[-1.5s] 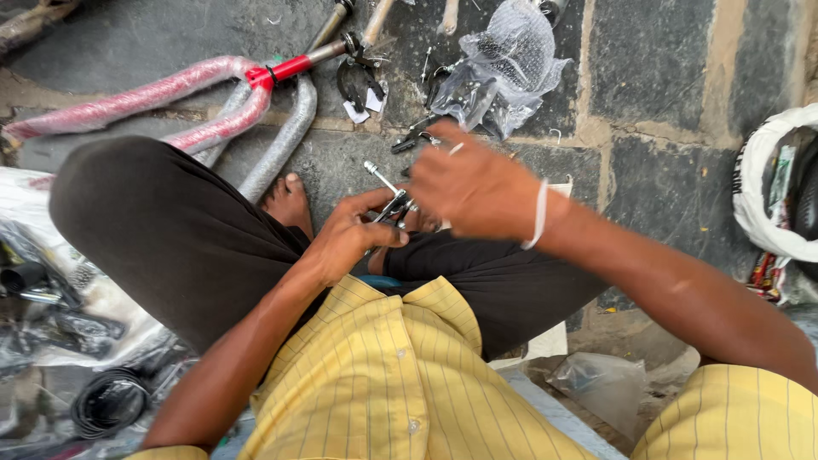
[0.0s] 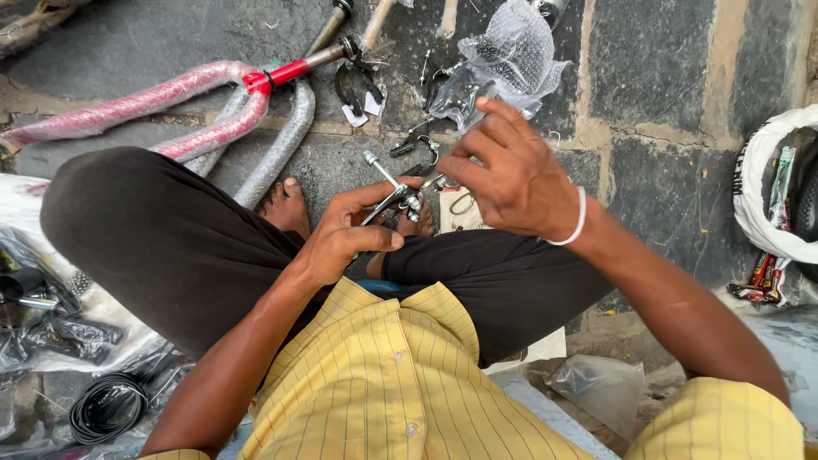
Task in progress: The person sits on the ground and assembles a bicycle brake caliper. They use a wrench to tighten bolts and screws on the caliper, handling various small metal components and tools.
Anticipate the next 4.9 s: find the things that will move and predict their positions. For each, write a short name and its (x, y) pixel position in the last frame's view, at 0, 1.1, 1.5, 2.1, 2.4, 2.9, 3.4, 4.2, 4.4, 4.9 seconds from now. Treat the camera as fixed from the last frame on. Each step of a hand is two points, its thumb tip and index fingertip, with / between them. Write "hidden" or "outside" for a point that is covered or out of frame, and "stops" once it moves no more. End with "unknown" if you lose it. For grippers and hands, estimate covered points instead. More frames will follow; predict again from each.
black brake caliper with long bolt: (396, 198) (396, 202) (410, 206) (402, 205) (393, 195) (400, 200) (403, 219) (437, 227) (401, 214) (371, 216)
small steel wrench: (432, 181) (417, 198) (441, 210) (444, 219) (434, 194) (430, 203) (413, 223) (517, 180) (465, 192) (382, 212)
left hand: (391, 244)/(419, 188) (392, 245)/(418, 184) (414, 247)/(428, 187) (416, 238)/(412, 183) (400, 223)/(404, 174) (403, 231)/(413, 183) (412, 283)/(410, 183) (319, 196)/(332, 194) (369, 205)/(400, 203) (362, 194)/(383, 204)
right hand: (453, 173)/(442, 166) (434, 187)/(429, 179) (438, 210)/(449, 185) (432, 198)/(424, 217) (423, 209)/(426, 220) (429, 214)/(422, 211) (427, 221)/(413, 246) (489, 197)/(470, 191) (395, 228)/(401, 215) (390, 225)/(391, 239)

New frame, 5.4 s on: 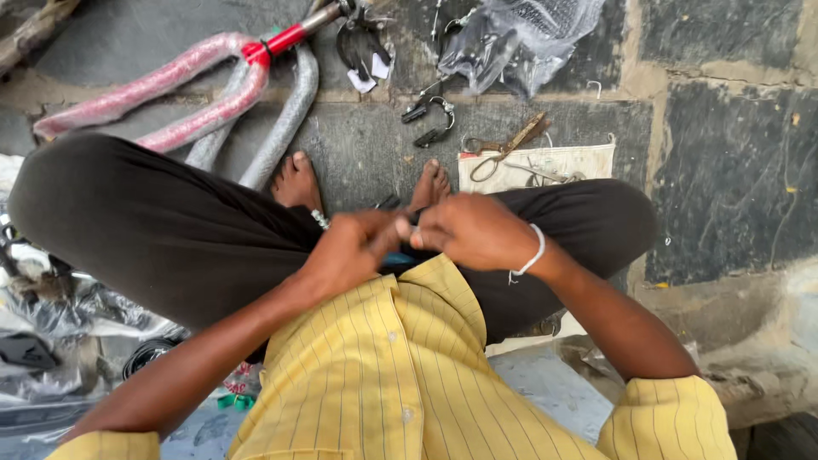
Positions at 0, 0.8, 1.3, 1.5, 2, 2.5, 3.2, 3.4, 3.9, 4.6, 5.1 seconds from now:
black brake caliper with long bolt: (383, 211) (341, 200) (377, 233) (377, 234) (353, 263) (350, 274) (354, 271) (354, 270) stops
small steel wrench: (413, 230) (404, 226) (397, 224) (396, 223) (393, 246) (387, 254) (383, 251) (380, 260) (387, 225) (387, 248) (382, 252)
left hand: (403, 229)/(406, 221) (405, 229)/(397, 209) (358, 182)/(392, 238) (361, 183)/(387, 240) (340, 204)/(375, 231) (337, 214)/(378, 244) (348, 217)/(379, 248) (347, 216)/(378, 246) (344, 218)/(380, 245) stops
right hand: (418, 242)/(439, 243) (454, 201)/(440, 188) (417, 217)/(407, 208) (414, 220)/(408, 211) (381, 252)/(385, 232) (384, 248)/(376, 238) (372, 256)/(385, 242) (382, 253)/(379, 247) (411, 226)/(395, 217) (416, 238)/(386, 237) (409, 246)/(387, 242)

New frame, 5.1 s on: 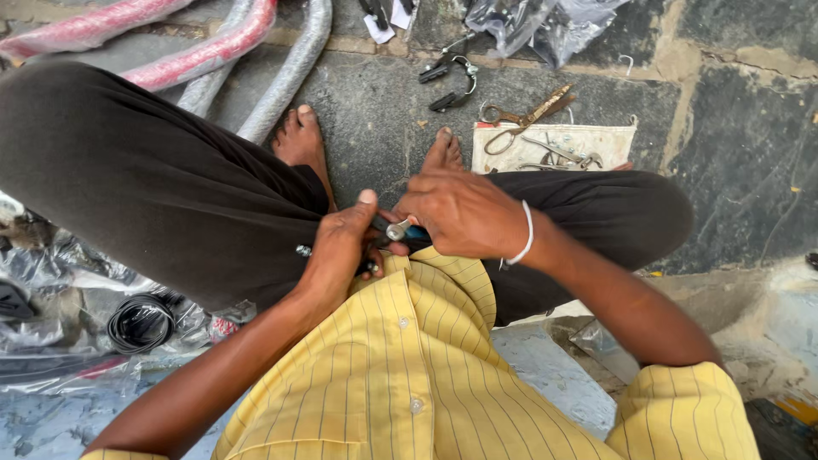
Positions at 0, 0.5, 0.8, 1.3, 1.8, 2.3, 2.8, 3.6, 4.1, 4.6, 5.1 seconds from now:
black brake caliper with long bolt: (373, 243) (376, 239) (376, 244) (376, 239) (379, 237) (383, 200) (392, 210) (377, 210) (368, 180) (362, 242) (362, 243)
small steel wrench: (400, 229) (418, 232) (408, 228) (406, 233) (411, 217) (433, 197) (425, 193) (420, 197) (417, 200) (375, 235) (377, 240)
left hand: (368, 194)/(393, 224) (368, 191)/(397, 219) (375, 193)/(399, 225) (370, 190)/(396, 221) (377, 189)/(399, 221) (369, 150)/(398, 181) (408, 161)/(415, 198) (330, 119)/(366, 144) (354, 144)/(384, 187) (349, 189)/(373, 222) (348, 196)/(371, 228)
right hand: (429, 226)/(407, 219) (440, 240)/(433, 231) (437, 225)/(425, 218) (422, 246)/(428, 241) (436, 218)/(430, 210) (436, 207)/(432, 205) (437, 204)/(469, 191) (421, 174)/(428, 188) (430, 212)/(425, 202) (387, 253)/(395, 268) (394, 252)/(405, 269)

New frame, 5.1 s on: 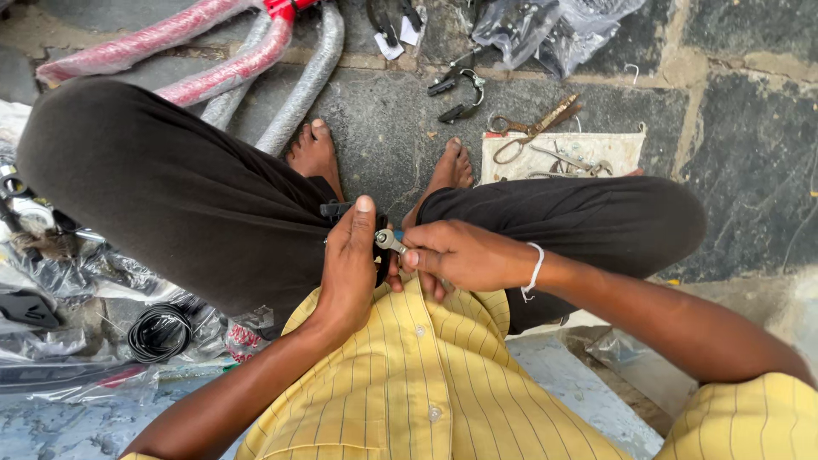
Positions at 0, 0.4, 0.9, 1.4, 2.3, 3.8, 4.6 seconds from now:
black brake caliper with long bolt: (378, 247) (394, 257) (376, 242) (384, 234) (396, 232) (394, 232) (390, 238)
small steel wrench: (392, 243) (404, 240) (381, 232) (396, 204) (414, 208) (416, 198) (407, 234)
left hand: (363, 201)/(387, 232) (395, 205)/(411, 236) (357, 185)/(377, 214) (357, 188)/(377, 210) (359, 191)/(375, 209) (355, 199)/(396, 214) (361, 203)/(402, 216)
right hand: (410, 254)/(421, 271) (428, 242)/(418, 230) (384, 239)/(395, 217) (396, 214)/(397, 198) (405, 210)/(396, 191) (438, 206)/(420, 200) (435, 230)/(422, 225)

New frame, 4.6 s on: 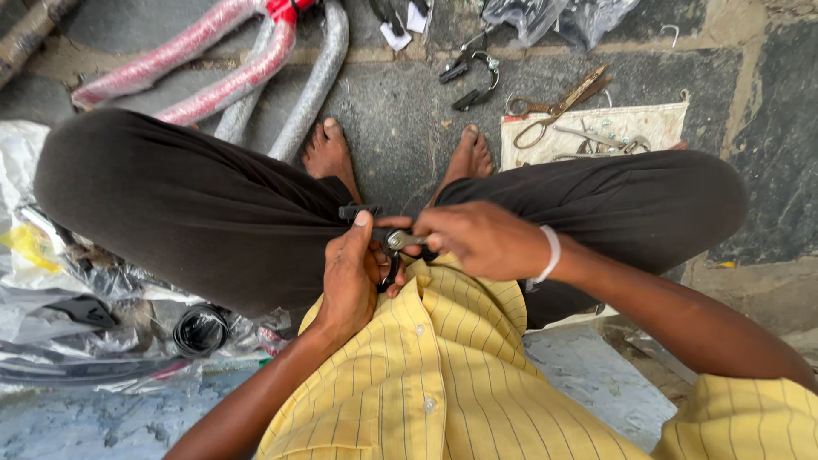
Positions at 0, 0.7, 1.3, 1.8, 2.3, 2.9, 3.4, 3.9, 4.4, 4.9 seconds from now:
black brake caliper with long bolt: (383, 248) (383, 252) (381, 255) (407, 191) (357, 75) (348, 84) stops
black brake caliper: (470, 78) (470, 78) (470, 78) (470, 78) (470, 78) (484, 72) (385, 92) (393, 108) (400, 98) (404, 98)
small steel wrench: (408, 239) (403, 240) (401, 224) (554, 142) (806, 6) (680, 57) (471, 142) (469, 118) (467, 137) (485, 134)
left hand: (360, 210)/(405, 220) (362, 214)/(406, 221) (363, 215)/(403, 223) (404, 184)/(419, 183) (413, 105)/(403, 81) (490, 87)/(485, 40) (366, 94)/(414, 59) (378, 115)/(423, 88) (365, 67)/(414, 86) (369, 68)/(422, 81)
right hand: (436, 234)/(423, 229) (410, 234)/(418, 235) (412, 230)/(430, 210) (517, 166)/(531, 163) (811, 24)/(795, 7) (685, 69)/(673, 43) (482, 119)/(465, 133) (469, 139)/(458, 136) (483, 127)/(467, 92) (468, 127)/(463, 96)

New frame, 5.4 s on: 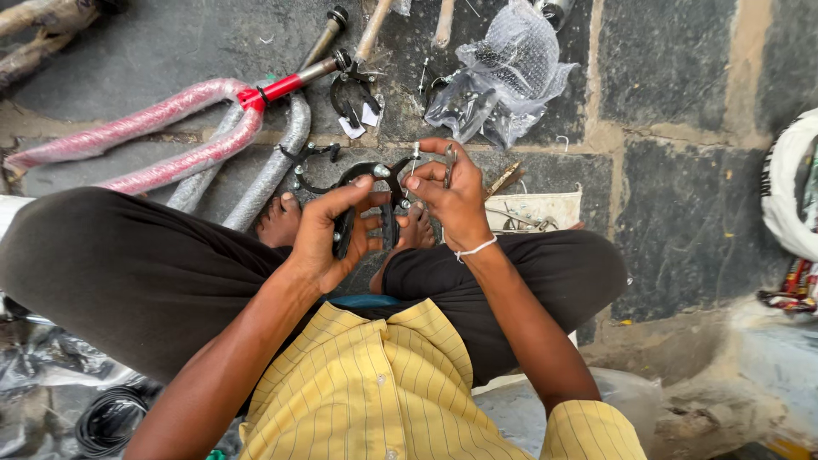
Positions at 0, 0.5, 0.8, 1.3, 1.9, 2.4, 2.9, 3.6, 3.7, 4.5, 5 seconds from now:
black brake caliper: (374, 192) (375, 204) (366, 181) (376, 184) (390, 200) (393, 206) (393, 203) (393, 206) (392, 207) (397, 213) (398, 213)
small steel wrench: (449, 166) (501, 132) (461, 160) (399, 203) (445, 192) (450, 190) (449, 183) (450, 193) (450, 200) (445, 183) (442, 182)
left hand: (361, 178)/(385, 187) (371, 196)/(389, 187) (375, 192)/(381, 161) (388, 209)/(390, 170) (408, 231)/(396, 187) (408, 230)/(393, 188) (412, 233)/(396, 191) (414, 237)/(395, 194) (412, 234)/(392, 194) (417, 243)/(399, 195) (421, 244)/(401, 195)
right hand: (410, 178)/(422, 146) (491, 132)/(509, 113) (410, 212)/(406, 186) (399, 198)/(407, 191) (443, 193)/(432, 165) (436, 188)/(434, 173) (438, 176)/(437, 170) (441, 187)/(437, 175) (451, 198)/(440, 176) (433, 180)/(441, 179) (428, 175)/(443, 185)

